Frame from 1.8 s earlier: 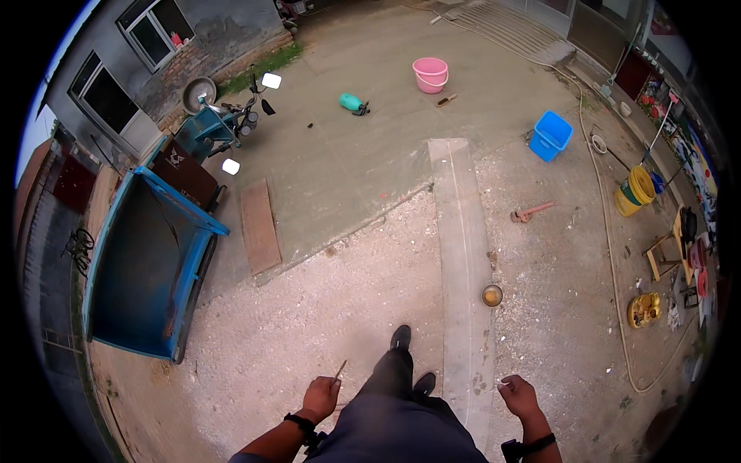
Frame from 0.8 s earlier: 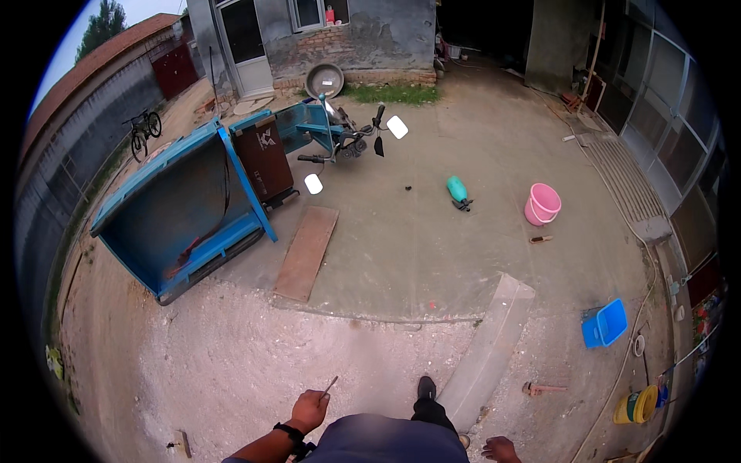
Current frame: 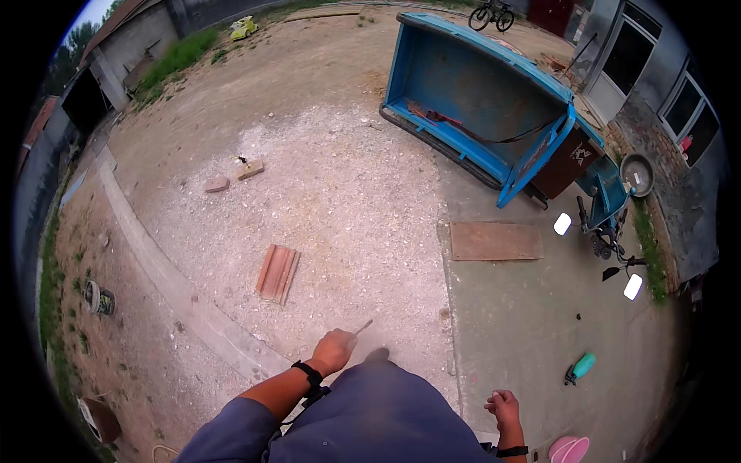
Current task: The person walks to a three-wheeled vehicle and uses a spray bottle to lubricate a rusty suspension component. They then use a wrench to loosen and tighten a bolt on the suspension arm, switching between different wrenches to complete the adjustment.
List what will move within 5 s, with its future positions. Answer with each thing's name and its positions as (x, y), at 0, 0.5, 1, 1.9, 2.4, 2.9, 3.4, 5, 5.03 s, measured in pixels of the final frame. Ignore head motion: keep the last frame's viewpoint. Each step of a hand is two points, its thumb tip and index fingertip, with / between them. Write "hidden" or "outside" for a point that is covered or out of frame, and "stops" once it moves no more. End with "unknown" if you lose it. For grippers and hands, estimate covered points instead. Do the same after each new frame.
rusty open-end wrench: (360, 330) (298, 380) (305, 294) (309, 140) (291, 147) (283, 128) (282, 65) (395, 6) (399, 6)
oil can with yellow spout: (244, 163) (244, 163) (244, 163) (244, 163) (240, 168) (242, 149) (277, 67) (388, 8) (392, 7)
left hand: (354, 341)/(353, 341) (304, 386)/(304, 388) (303, 306)/(308, 310) (238, 158)/(235, 169) (240, 165)/(238, 174) (240, 150)/(239, 153) (277, 67)/(277, 68) (389, 3)/(391, 3) (392, 3)/(394, 2)
right hand: (495, 394)/(493, 393) (469, 330)/(470, 330) (316, 301)/(316, 298) (304, 142)/(308, 145) (288, 147)/(288, 150) (279, 128)/(280, 132) (282, 64)/(285, 65) (387, 5)/(392, 7) (391, 5)/(396, 6)

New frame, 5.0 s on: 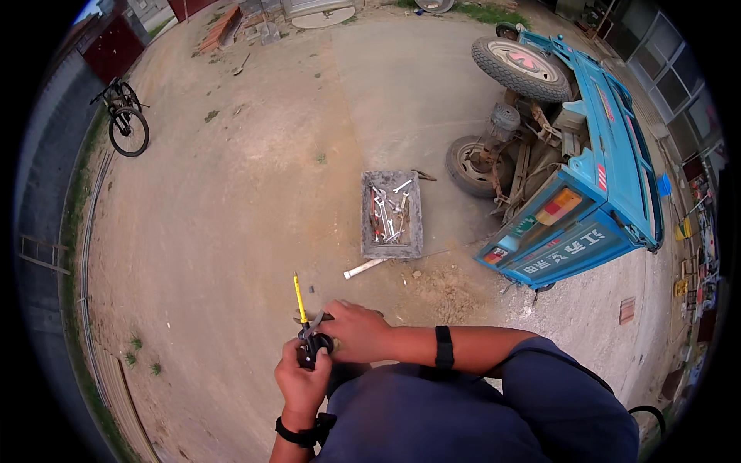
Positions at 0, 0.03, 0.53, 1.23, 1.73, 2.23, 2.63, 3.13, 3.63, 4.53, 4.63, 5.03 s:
rusty open-end wrench: (317, 321) (303, 302) (244, 144) (318, 40) (393, 21) (436, 54) (437, 92) (448, 123) (460, 125) stops
oil can with yellow spout: (314, 346) (299, 327) (246, 159) (312, 43) (387, 51) (418, 91) (433, 136) (450, 167) (451, 173) stops
left hand: (322, 350)/(306, 342) (309, 335)/(293, 326) (235, 151)/(245, 160) (313, 36)/(317, 39) (400, 17)/(399, 20) (444, 55)/(441, 57) (444, 96)/(441, 97) (453, 125)/(451, 125) (464, 126)/(462, 126) stops
right hand: (332, 355)/(322, 330) (319, 340)/(309, 315) (249, 172)/(253, 154) (302, 50)/(315, 43) (375, 50)/(391, 51) (409, 88)/(421, 92) (428, 131)/(433, 139) (445, 165)/(452, 169) (449, 169)/(456, 174) stops

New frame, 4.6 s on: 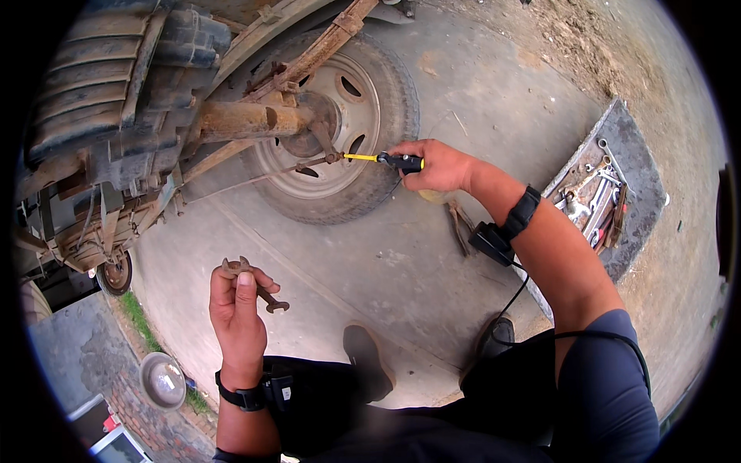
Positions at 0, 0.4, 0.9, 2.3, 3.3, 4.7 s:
oil can with yellow spout: (413, 169) (413, 168) (414, 170) (417, 183) (411, 184) (410, 182)
right hand: (406, 185)/(388, 161) (405, 185)/(387, 161) (406, 184)/(389, 161) (404, 193)/(389, 176) (399, 192)/(384, 177) (394, 186)/(382, 171)

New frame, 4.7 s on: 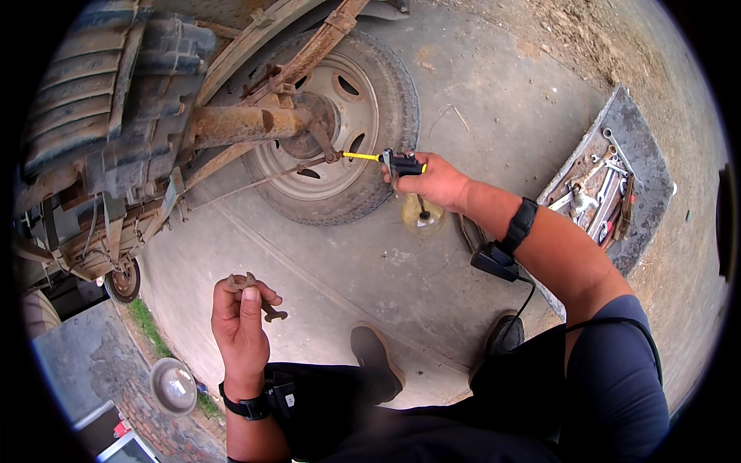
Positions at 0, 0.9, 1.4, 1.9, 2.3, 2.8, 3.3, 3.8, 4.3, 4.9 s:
rusty open-end wrench: (258, 299) (260, 298) (276, 292) (279, 285) (294, 273) (299, 259) (331, 208) (352, 188) stops
oil can with yellow spout: (412, 181) (501, 87) (531, 96) stops
left hand: (250, 287)/(254, 286) (250, 291)/(255, 288) (251, 286)/(253, 276) (248, 278)/(253, 268) (262, 265)/(270, 251) (305, 267)/(319, 255) (345, 229)/(347, 240) (366, 206)/(365, 212) (366, 201)/(365, 208) (364, 201)/(362, 207)
right hand: (396, 186)/(384, 171) (479, 78)/(485, 61) (517, 86)/(528, 67) (538, 49)/(553, 38) (352, 285)/(342, 260) (343, 289)/(336, 294) (402, 186)/(394, 142) (403, 177)/(392, 130) stops

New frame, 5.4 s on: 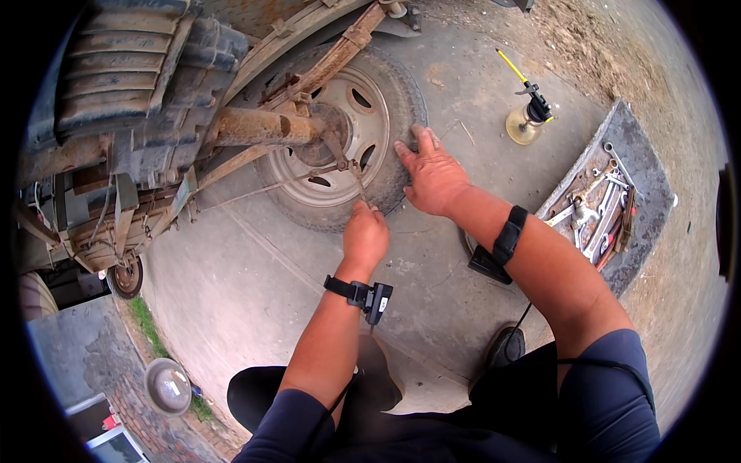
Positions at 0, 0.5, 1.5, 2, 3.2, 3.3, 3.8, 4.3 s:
rusty open-end wrench: (361, 192) (360, 191) (357, 190) (352, 189) (339, 186) (339, 187) (345, 192) (345, 187)
left hand: (374, 209)/(369, 213) (371, 207)/(366, 209) (368, 208)/(363, 209) (359, 206)/(353, 209) (338, 200)/(335, 190) (336, 199)/(334, 190) (348, 208)/(342, 197) (328, 195)/(324, 185)

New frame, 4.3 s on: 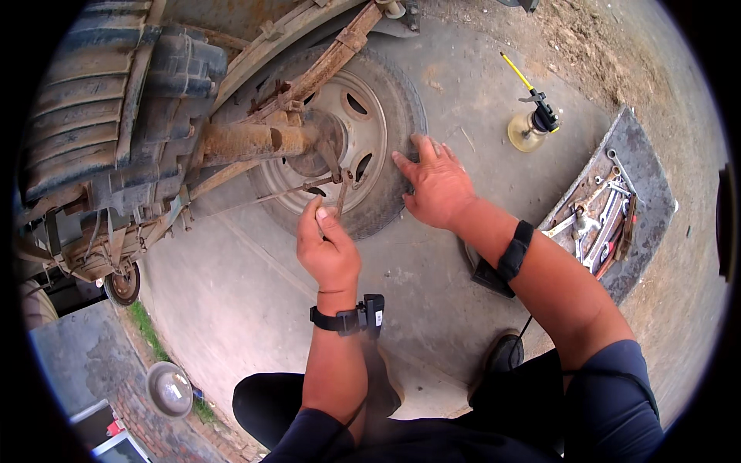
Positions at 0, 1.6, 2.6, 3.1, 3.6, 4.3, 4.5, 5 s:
rusty open-end wrench: (340, 201) (326, 142) (322, 156) (322, 149) (343, 225) (353, 213) stops
left hand: (322, 211)/(318, 200) (315, 65)/(313, 65) (319, 135)/(314, 133) (313, 118)/(308, 110) (317, 248)/(311, 228) (365, 241)/(360, 227) (367, 239)/(361, 226) (372, 233)/(366, 222)

